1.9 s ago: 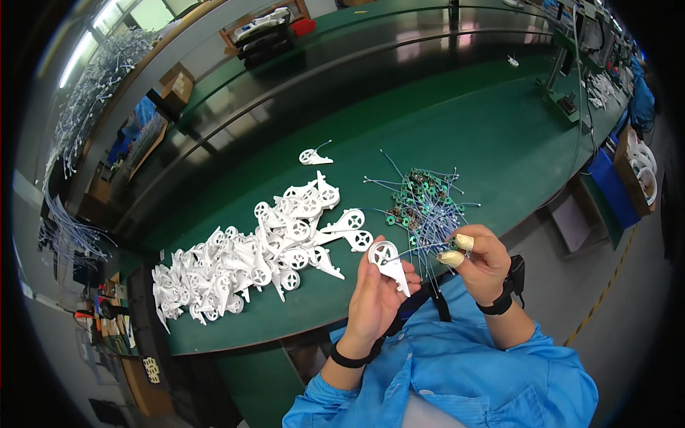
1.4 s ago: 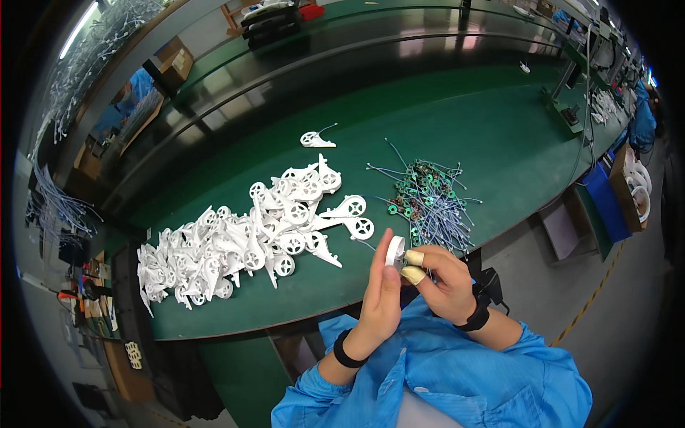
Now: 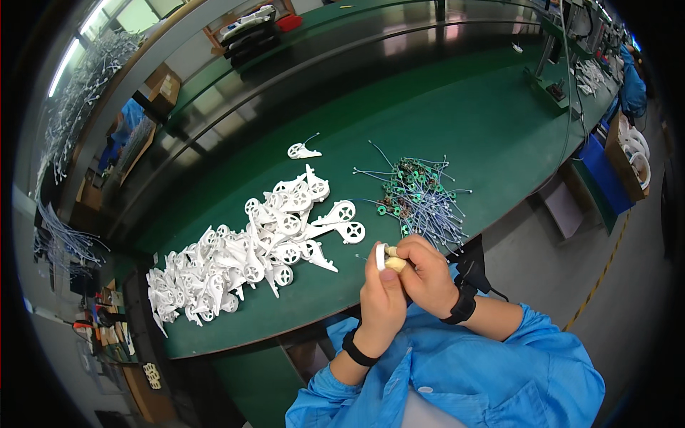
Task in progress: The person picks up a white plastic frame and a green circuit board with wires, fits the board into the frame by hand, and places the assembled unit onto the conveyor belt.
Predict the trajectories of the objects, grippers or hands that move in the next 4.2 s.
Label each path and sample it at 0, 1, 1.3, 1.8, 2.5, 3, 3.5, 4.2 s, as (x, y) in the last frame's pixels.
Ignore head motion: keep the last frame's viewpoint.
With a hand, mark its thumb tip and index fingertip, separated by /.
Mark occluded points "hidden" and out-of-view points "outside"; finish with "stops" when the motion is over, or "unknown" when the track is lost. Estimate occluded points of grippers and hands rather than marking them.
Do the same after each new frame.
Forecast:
white plastic frame: (380, 257) (383, 257) (371, 265) (348, 258) (326, 251) (374, 90) (303, 149) (336, 102)
green circuit board with wires: (387, 258) (387, 258) (374, 259) (362, 256) (342, 247) (381, 86) hidden hidden
left hand: (388, 269)/(377, 242) (385, 267)/(388, 252) (342, 262)/(387, 268) (361, 268)/(366, 250) (344, 264)/(353, 243) (339, 285)/(335, 269) (347, 288)/(348, 280) (367, 289)/(365, 278)
right hand: (401, 263)/(398, 256) (399, 269)/(395, 257) (397, 262)/(387, 245) (374, 264)/(368, 255) (349, 250)/(344, 243) (384, 82)/(385, 86) (301, 143)/(308, 141) (381, 156)/(374, 146)

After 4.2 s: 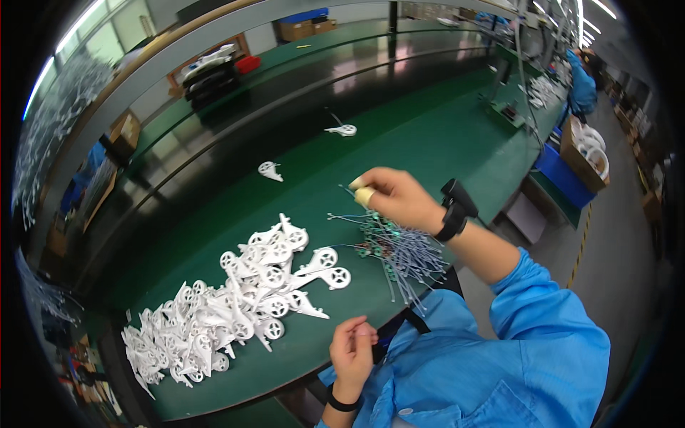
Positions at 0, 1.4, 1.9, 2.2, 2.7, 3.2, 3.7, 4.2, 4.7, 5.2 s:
white plastic frame: (333, 277) (333, 277) (333, 277) (336, 274) (359, 281) (346, 308) (341, 312) (364, 311) stops
green circuit board with wires: hidden hidden hidden hidden (408, 205) (417, 271) (396, 298) (377, 311) (382, 303) (383, 306)
left hand: (362, 328)/(358, 317) (376, 315)/(379, 305) (356, 299)/(350, 286) (343, 295)/(336, 276) (361, 294)/(355, 282) (324, 310)/(346, 290) (326, 320)/(333, 293) (368, 325)/(348, 298) (377, 322)/(358, 296) (381, 322)/(359, 297)
right hand: (362, 198)/(354, 189) (410, 244)/(401, 242) (372, 252)/(359, 245) (371, 254)/(361, 250) (409, 216)/(409, 194) (416, 286)/(416, 263) (394, 309)/(399, 293) (379, 319)/(378, 304) (389, 313)/(385, 297) (395, 313)/(390, 302)

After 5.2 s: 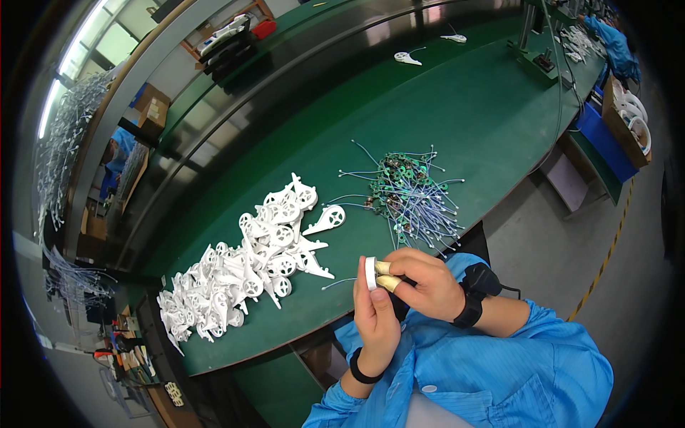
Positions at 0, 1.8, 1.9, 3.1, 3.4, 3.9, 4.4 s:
white plastic frame: (370, 273) (361, 273) (360, 273) (416, 49) stops
white plastic frame: (310, 264) (310, 264) (310, 264) (327, 266) (334, 260) (350, 256) (364, 266)
green circuit board with wires: (378, 274) (361, 271) (360, 271) hidden hidden hidden hidden
green circuit board with wires: hidden hidden hidden (374, 202) (400, 211) (422, 258) (399, 260)
left hand: (375, 291)/(359, 262) (349, 283)/(376, 280) (348, 283)/(374, 278) (340, 279)/(319, 267) (339, 275)/(317, 253) (362, 266)/(341, 248) (379, 276)/(357, 248)
right hand: (391, 282)/(386, 270) (372, 279)/(367, 269) (371, 279)/(366, 269) (387, 207)/(380, 199) (406, 212)/(399, 209) (428, 268)/(416, 249) (405, 270)/(394, 255)

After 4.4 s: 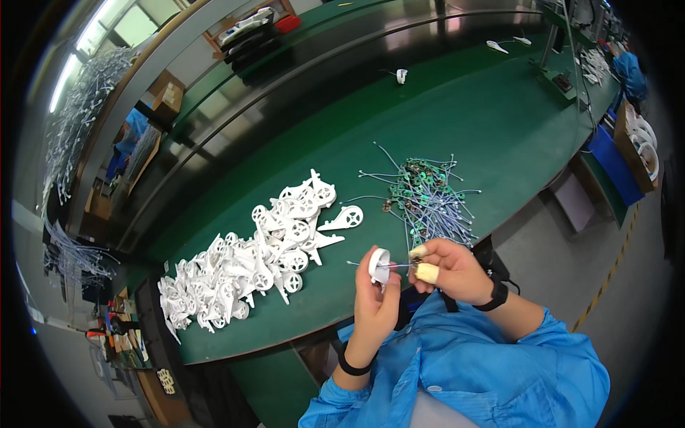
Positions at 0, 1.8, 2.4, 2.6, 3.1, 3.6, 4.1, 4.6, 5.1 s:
white plastic frame: (379, 267) (404, 278) (403, 280) (392, 284) (382, 285) (359, 287) (328, 123) stops
green circuit board with wires: (415, 263) (414, 277) (409, 278) (398, 279) (386, 280) (378, 276) (345, 135) hidden hidden
left hand: (392, 278)/(373, 249) (419, 297)/(417, 275) (415, 296)/(398, 269) (408, 295)/(395, 270) (404, 294)/(396, 274) (393, 291)/(383, 271) (346, 275)/(339, 260) (355, 228)/(348, 217) (358, 228)/(349, 220)
right hand: (421, 274)/(410, 259) (421, 285)/(419, 271) (417, 285)/(415, 276) (410, 285)/(408, 275) (405, 285)/(393, 274) (392, 275)/(381, 267) (374, 157)/(379, 147) (394, 210)/(385, 206) (389, 195)/(380, 190)

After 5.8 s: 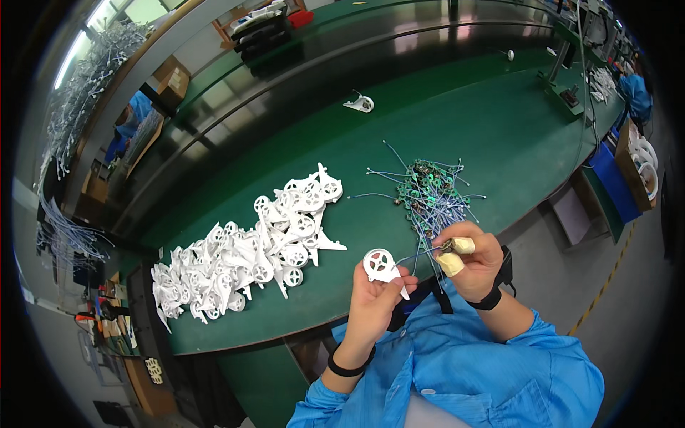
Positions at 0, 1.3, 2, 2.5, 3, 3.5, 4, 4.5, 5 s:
white plastic frame: (382, 267) (402, 272) (399, 273) (393, 281) (398, 276) (384, 213) (340, 131) stops
white plastic frame: hidden hidden hidden hidden hidden hidden (269, 267) (298, 284) (379, 272)
green circuit board with wires: (446, 248) (410, 271) (407, 272) (395, 271) (396, 272) (371, 203) hidden hidden hidden
green circuit board with wires: hidden hidden hidden hidden hidden hidden (397, 198) (406, 189) (450, 240)
left hand: (397, 279)/(383, 255) (416, 291)/(396, 254) (411, 288)/(396, 256) (373, 284)/(405, 281) (396, 285)/(406, 268) (323, 282)/(324, 267) (284, 275)/(270, 267) (295, 287)/(281, 281) (377, 273)/(377, 261)
right hand: (437, 261)/(451, 244) (416, 284)/(417, 265) (423, 274)/(414, 265) (414, 277)/(409, 256) (412, 276)/(401, 270) (371, 209)/(374, 191) (404, 206)/(398, 196) (414, 192)/(409, 184) (450, 256)/(455, 236)

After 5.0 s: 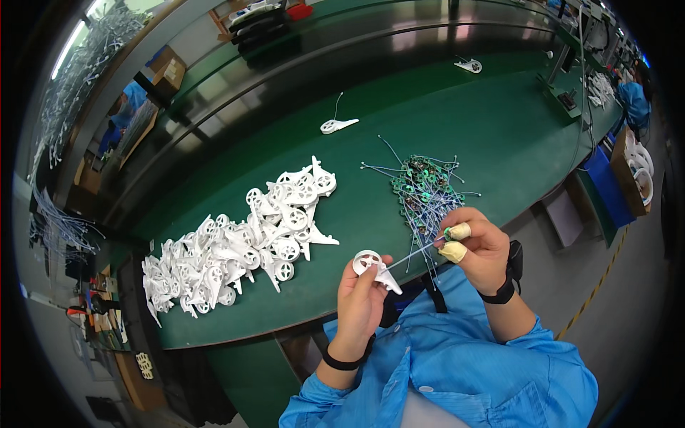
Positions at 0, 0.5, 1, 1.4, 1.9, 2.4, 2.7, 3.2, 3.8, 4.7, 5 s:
white plastic frame: (372, 267) (380, 265) (393, 264) (379, 261) (381, 264) (379, 264) (379, 264) (381, 265) (394, 268) stops
green circuit board with wires: (446, 236) (428, 253) (436, 260) (420, 284) (425, 271) (423, 273) (425, 273) (419, 281) (400, 271) stops
left hand: (371, 268)/(371, 256) (361, 267)/(378, 254) (376, 266)/(388, 254) (386, 269)/(374, 254) (392, 273)/(378, 259) (390, 272)/(376, 258) (390, 273)/(376, 259) (391, 274)/(377, 260) (402, 286)/(388, 263) (401, 286)/(396, 269) (399, 285)/(391, 269)
right hand: (445, 252)/(451, 232) (427, 264)/(434, 253) (431, 271)/(445, 260) (423, 290)/(426, 289) (418, 280)/(428, 272) (418, 283)/(429, 274) (420, 283)/(429, 275) (417, 290)/(427, 282) (406, 279)/(406, 267) (414, 275)/(409, 264) (411, 274)/(406, 267)

